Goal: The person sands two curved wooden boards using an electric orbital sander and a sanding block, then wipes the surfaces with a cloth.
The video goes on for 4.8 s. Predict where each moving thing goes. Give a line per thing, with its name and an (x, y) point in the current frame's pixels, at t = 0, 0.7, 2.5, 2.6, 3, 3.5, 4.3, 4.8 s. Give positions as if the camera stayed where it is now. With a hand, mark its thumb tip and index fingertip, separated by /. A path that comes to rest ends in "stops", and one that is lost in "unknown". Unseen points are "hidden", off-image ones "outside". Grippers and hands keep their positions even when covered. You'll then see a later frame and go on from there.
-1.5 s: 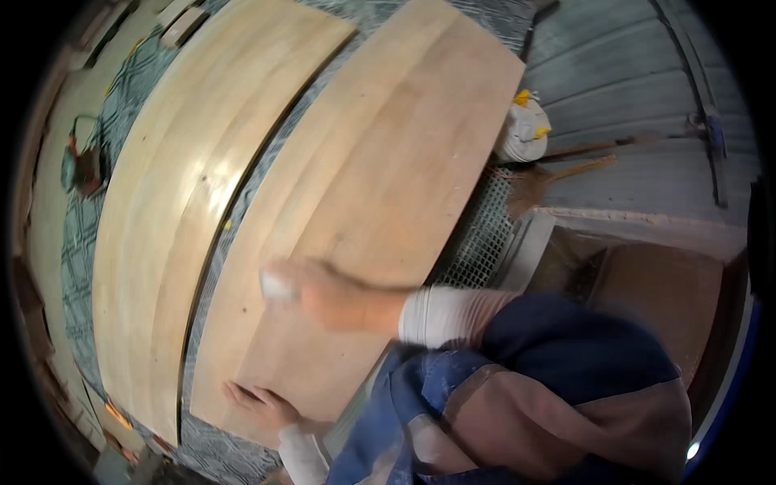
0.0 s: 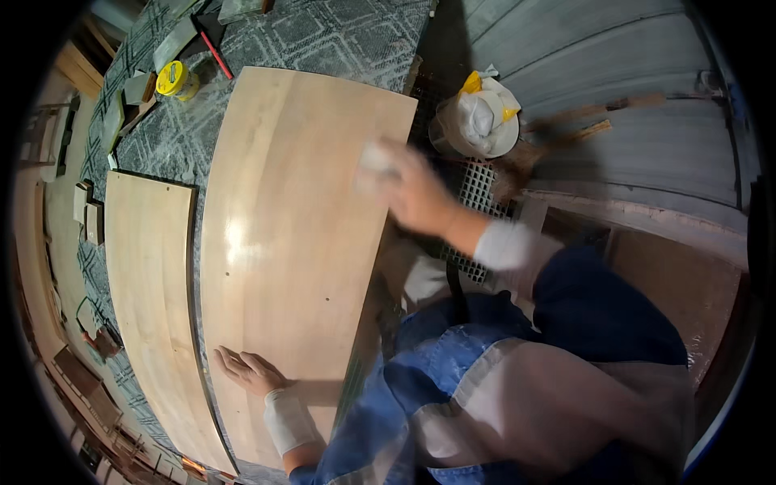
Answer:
small white-grey sanding pad: (375, 166) (377, 73) (106, 200) (112, 162) (108, 173) (117, 202) (136, 202) (160, 222)
left hand: (238, 353)/(220, 346) (215, 340)/(203, 335) (174, 379)/(165, 381) (178, 385)/(169, 387) (178, 386)/(170, 387) (177, 384)/(168, 384) stops
right hand: (378, 195)/(358, 185) (364, 93)/(358, 70) (124, 236)/(119, 241) (117, 182)/(115, 176) (111, 200)/(110, 188) (125, 224)/(116, 215) (145, 223)/(133, 213) (170, 247)/(157, 240)

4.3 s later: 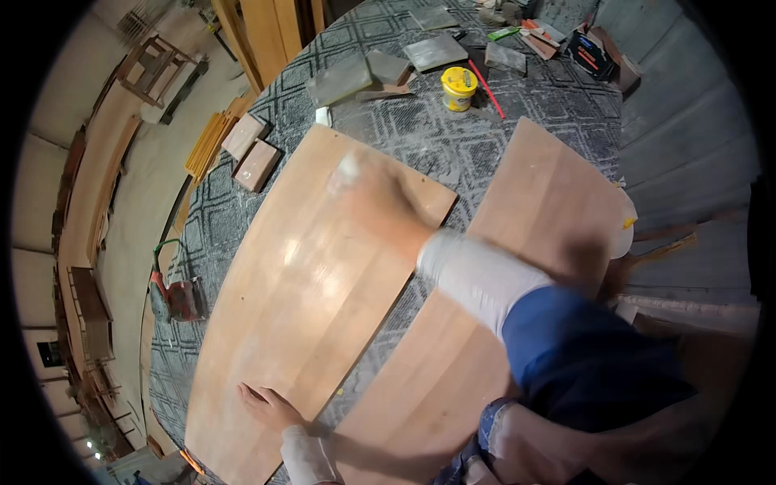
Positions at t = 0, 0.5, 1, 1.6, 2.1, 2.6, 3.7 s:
small white-grey sanding pad: (346, 172) (363, 209) (349, 297) (310, 387) (282, 434) (359, 353) (250, 479)
left hand: (258, 389)/(241, 385) (255, 384)/(239, 379) (256, 383)/(239, 378) (258, 378)/(239, 374) (270, 461)/(258, 455) (274, 462)/(260, 455) outside
right hand: (346, 200)/(332, 181) (363, 240)/(348, 225) (366, 322)/(337, 305) (325, 405)/(303, 398) (297, 445)/(282, 444) (382, 360)/(359, 372) outside/(251, 484)

